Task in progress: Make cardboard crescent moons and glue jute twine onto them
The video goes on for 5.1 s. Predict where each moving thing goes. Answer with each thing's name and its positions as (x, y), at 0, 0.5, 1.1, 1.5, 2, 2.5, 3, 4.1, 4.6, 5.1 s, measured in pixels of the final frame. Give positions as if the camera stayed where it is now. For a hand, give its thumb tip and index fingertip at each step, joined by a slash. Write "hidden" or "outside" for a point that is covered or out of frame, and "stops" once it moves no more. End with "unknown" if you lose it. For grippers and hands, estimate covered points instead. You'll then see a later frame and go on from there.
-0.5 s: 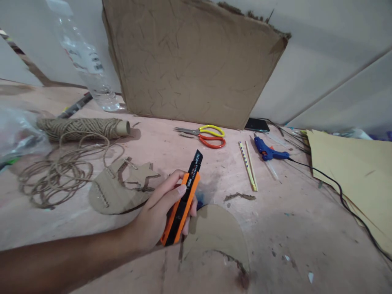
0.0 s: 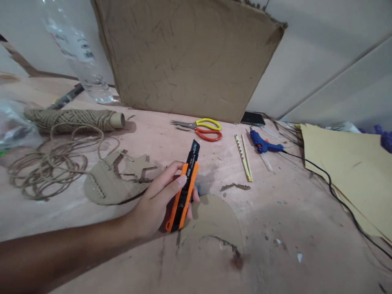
orange utility knife: (183, 192) (219, 210) (225, 185) (222, 179) (229, 179) (228, 173) (227, 174) (304, 140) (293, 182) (268, 211)
plain cardboard crescent moon: (213, 218) (213, 218) (213, 218) (213, 218) (213, 218) (213, 218) (213, 218) (218, 223) (208, 204) (203, 200)
left hand: (194, 173)/(191, 179) (227, 186)/(223, 195) (222, 189)/(214, 202) (212, 182)/(208, 196) (210, 179)/(208, 184) (211, 192)/(212, 203) (211, 193)/(210, 206) (212, 242)/(228, 208) (201, 214)/(206, 196) (195, 212)/(205, 188)

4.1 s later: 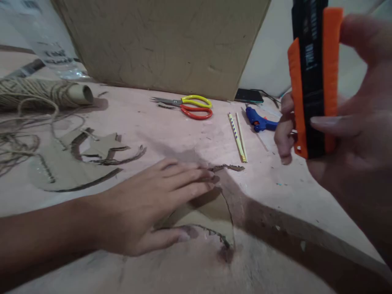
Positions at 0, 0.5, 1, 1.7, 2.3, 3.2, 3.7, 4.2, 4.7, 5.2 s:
orange utility knife: (314, 73) (296, 148) (259, 188) (217, 164) (216, 162) (205, 147) (188, 140) (165, 129) (206, 146) (202, 146)
plain cardboard crescent moon: (201, 211) (190, 190) (183, 185) (177, 187) (180, 187) (186, 199) (180, 200) (173, 201) (174, 202) (171, 200)
left hand: (192, 234)/(213, 193) (181, 202)/(190, 181) (175, 200)/(188, 172) (172, 225)/(199, 164) (174, 228)/(200, 169) (173, 222)/(194, 189) unknown
right hand: (295, 134)/(333, 20) (259, 157)/(264, 127) (234, 202)/(212, 188) (187, 221)/(161, 183) (201, 196)/(176, 179) (173, 184)/(154, 185) unknown

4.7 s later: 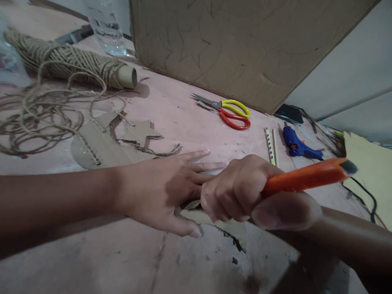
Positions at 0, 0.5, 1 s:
plain cardboard crescent moon: (208, 214) (202, 210) (201, 208)
left hand: (203, 235)/(212, 215) (198, 234)/(227, 204) (198, 239)/(229, 210)

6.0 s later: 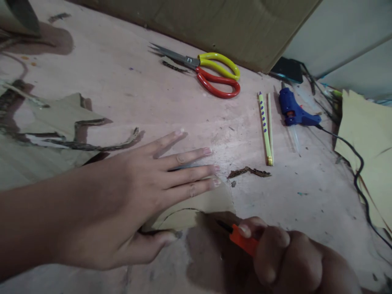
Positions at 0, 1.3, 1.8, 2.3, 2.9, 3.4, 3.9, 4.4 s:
plain cardboard crescent moon: (193, 200) (218, 215) (222, 225) (218, 216) (181, 224) (168, 230) (172, 218) (180, 224)
left hand: (174, 233)/(222, 187) (218, 232)/(246, 211) (213, 233)/(240, 215) (216, 231)/(238, 210) (213, 217)/(216, 181) (211, 173)/(186, 175) (210, 179)/(170, 155) (219, 276)/(218, 213)

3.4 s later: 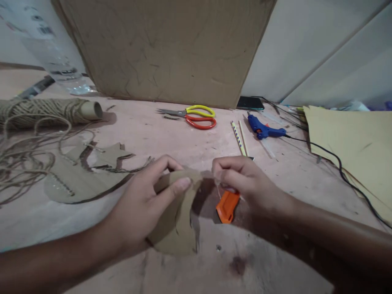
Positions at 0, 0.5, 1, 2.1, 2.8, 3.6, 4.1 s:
plain cardboard crescent moon: (171, 214) (172, 202) (175, 199) (180, 190) (181, 190) (183, 191) (182, 211)
left hand: (194, 175)/(182, 181) (191, 176)/(170, 168) (196, 224)/(202, 201) (207, 228)/(190, 227) (207, 224)/(190, 227) (208, 226)/(203, 215) (201, 215)/(200, 211)
right hand: (213, 175)/(226, 186) (188, 212)/(208, 213) (197, 225)/(222, 218) (198, 224)/(226, 220) (194, 225)/(217, 218) (198, 224)/(200, 209) (192, 261)/(210, 227)

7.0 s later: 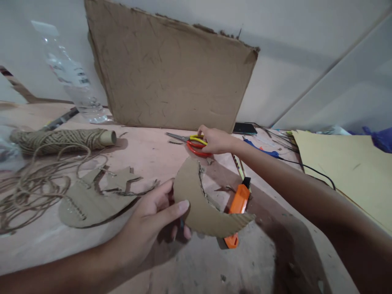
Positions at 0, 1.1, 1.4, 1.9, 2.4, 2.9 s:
plain cardboard crescent moon: (195, 206) (186, 242) (177, 204) (189, 222) (187, 231) (187, 233)
scissors with yellow and red handles: (189, 141) (198, 156) stops
right hand: (196, 148)/(197, 139) (223, 206)/(224, 217) (204, 224)/(215, 226) (200, 237)/(217, 237) (202, 240)/(213, 252) (208, 251)/(215, 254)

